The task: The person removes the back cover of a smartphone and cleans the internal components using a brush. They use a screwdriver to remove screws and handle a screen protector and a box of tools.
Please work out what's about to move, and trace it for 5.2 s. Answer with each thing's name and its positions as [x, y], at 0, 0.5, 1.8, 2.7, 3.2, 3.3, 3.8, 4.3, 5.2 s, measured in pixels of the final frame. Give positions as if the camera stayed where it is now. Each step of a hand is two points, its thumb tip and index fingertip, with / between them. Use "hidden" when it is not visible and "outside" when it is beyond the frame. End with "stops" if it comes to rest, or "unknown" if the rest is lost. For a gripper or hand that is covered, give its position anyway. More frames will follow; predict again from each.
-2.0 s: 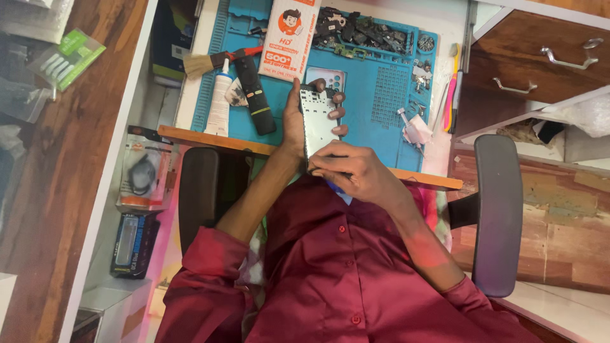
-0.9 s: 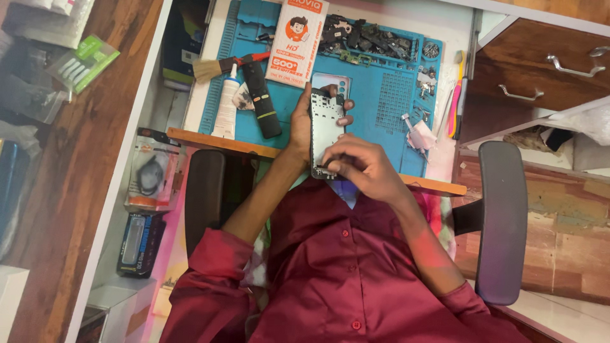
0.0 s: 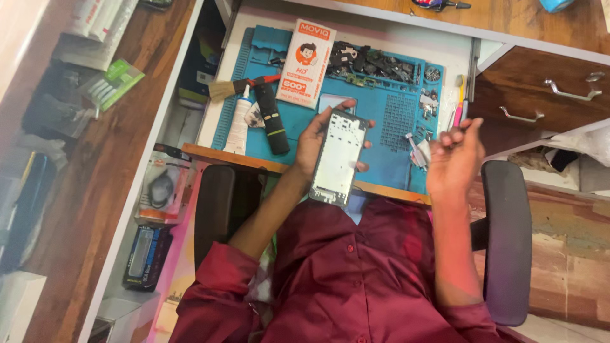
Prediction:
smartphone frame with silver inner plate: [339, 158] [343, 172] [357, 135] [362, 139] [360, 141] stops
left hand: [327, 108]/[353, 101] [344, 118]/[370, 115] [372, 159]/[348, 111] [366, 161]/[356, 116] [361, 155]/[353, 120] [359, 153]/[352, 120] [363, 159]/[342, 112] [359, 155]/[348, 122] [363, 165]/[348, 125]
right hand: [482, 120]/[467, 125] [371, 144]/[370, 149] [376, 131]/[377, 108] [340, 126]/[342, 116] [332, 130]/[337, 120] [332, 129]/[335, 118] [331, 130]/[335, 118] [330, 130]/[333, 119] [334, 139]/[334, 126]

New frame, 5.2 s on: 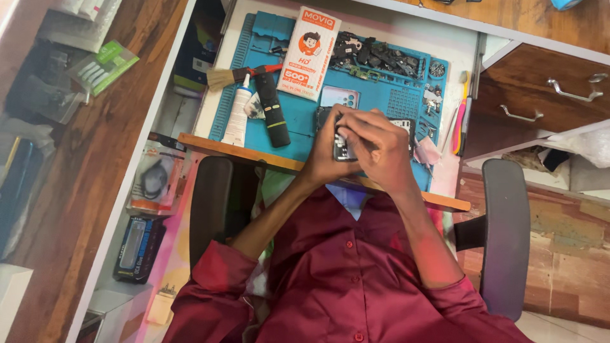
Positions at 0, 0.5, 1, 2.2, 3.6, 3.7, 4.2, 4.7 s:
left hand: [372, 160]/[357, 117] [372, 167]/[362, 119] [376, 167]/[363, 118] [377, 168]/[372, 121] [374, 167]/[363, 123] stops
right hand: [343, 132]/[344, 119] [348, 146]/[344, 132] [347, 145]/[348, 132] [365, 134]/[366, 121] [347, 131]/[350, 117] [347, 134]/[349, 123] [351, 137]/[351, 126] [345, 150]/[344, 143]

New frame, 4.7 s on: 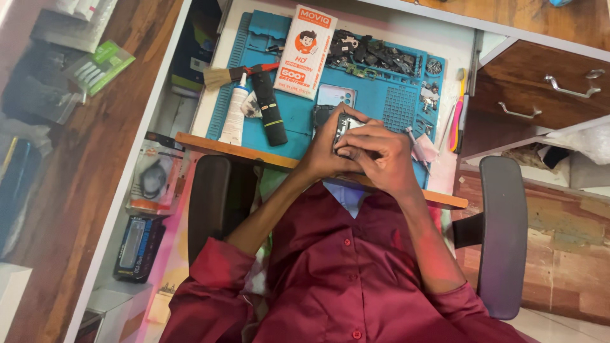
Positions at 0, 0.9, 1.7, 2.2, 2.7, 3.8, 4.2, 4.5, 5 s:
smartphone frame with silver inner plate: [370, 141] [373, 146] [347, 140] [353, 148] [350, 151] [349, 153] [347, 155] [348, 153] [351, 152]
left hand: [368, 167]/[361, 120] [369, 170]/[365, 127] [324, 98]/[353, 79] [335, 106]/[373, 94] [336, 113]/[366, 105] [334, 112]/[370, 123] [334, 109]/[365, 113] [336, 109]/[368, 121] [340, 104]/[373, 108]
right hand: [343, 148]/[342, 142] [362, 149]/[348, 141] [393, 112]/[393, 101] [356, 103]/[361, 90] [354, 108]/[359, 94] [352, 113]/[356, 100] [347, 124]/[349, 111] [347, 130]/[350, 117] [348, 135]/[352, 122]

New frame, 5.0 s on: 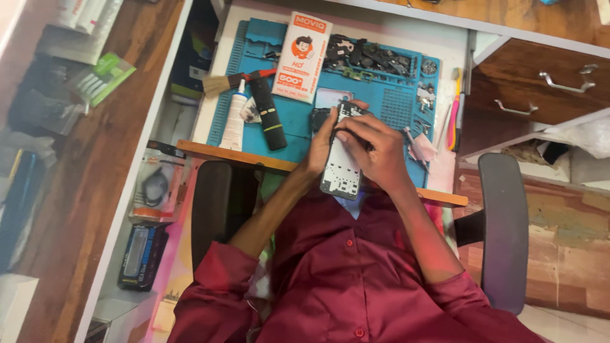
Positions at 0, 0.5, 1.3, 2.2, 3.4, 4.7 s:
smartphone frame with silver inner plate: [344, 152] [346, 151] [340, 152] [338, 153] [339, 143] [335, 140]
left hand: [331, 106]/[364, 108] [336, 111]/[366, 100] [317, 107]/[367, 102] [322, 107]/[365, 105] [319, 104]/[351, 102] [314, 103]/[343, 99]
right hand: [340, 136]/[343, 123] [348, 130]/[350, 115] [337, 137]/[341, 124] [334, 140]/[338, 126] [325, 156]/[326, 144] [325, 183]/[320, 171]

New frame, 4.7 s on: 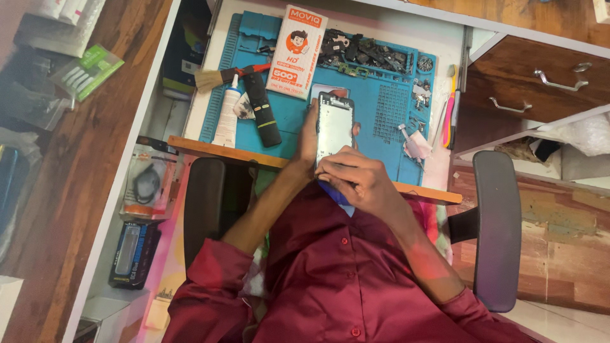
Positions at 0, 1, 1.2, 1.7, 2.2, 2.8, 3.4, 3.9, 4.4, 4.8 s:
smartphone frame with silver inner plate: [335, 136] [337, 137] [338, 138] [341, 139] [339, 138] [374, 116] [470, 79] [390, 136] [369, 170] [377, 152]
left hand: [314, 98]/[343, 95] [322, 98]/[351, 101] [323, 98]/[353, 102] [325, 101]/[355, 104] [321, 98]/[356, 96] [356, 73]/[369, 59] [471, 37]/[466, 9] [383, 85]/[423, 81] [380, 117]/[411, 99] [386, 154]/[391, 122]
right hand: [324, 180]/[320, 167] [333, 176]/[321, 169] [335, 175]/[321, 169] [338, 172]/[326, 167] [392, 132]/[389, 128] [429, 133]/[429, 128] [514, 128]/[514, 128] [470, 128]/[478, 116] [413, 146]/[403, 153] [434, 137]/[417, 142]

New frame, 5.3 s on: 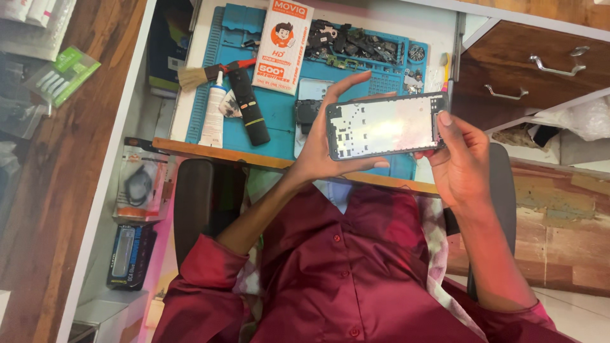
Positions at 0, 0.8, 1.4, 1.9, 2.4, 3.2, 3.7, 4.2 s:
smartphone frame with silver inner plate: [387, 126] [376, 127] [378, 138] [384, 146] [390, 148] [387, 147] [384, 145] [383, 143]
left hand: [387, 167]/[362, 77] [381, 160]/[343, 105] [383, 168]/[350, 111] [384, 174]/[372, 112] [380, 172]/[372, 123] [378, 173]/[371, 128] [374, 171]/[370, 127] [371, 170]/[368, 124]
right hand: [448, 117]/[427, 117] [413, 119]/[417, 94] [381, 115]/[377, 95] [361, 134]/[363, 117] [354, 138]/[356, 121] [355, 144]/[353, 129] [353, 137]/[355, 122] [353, 154]/[350, 143]

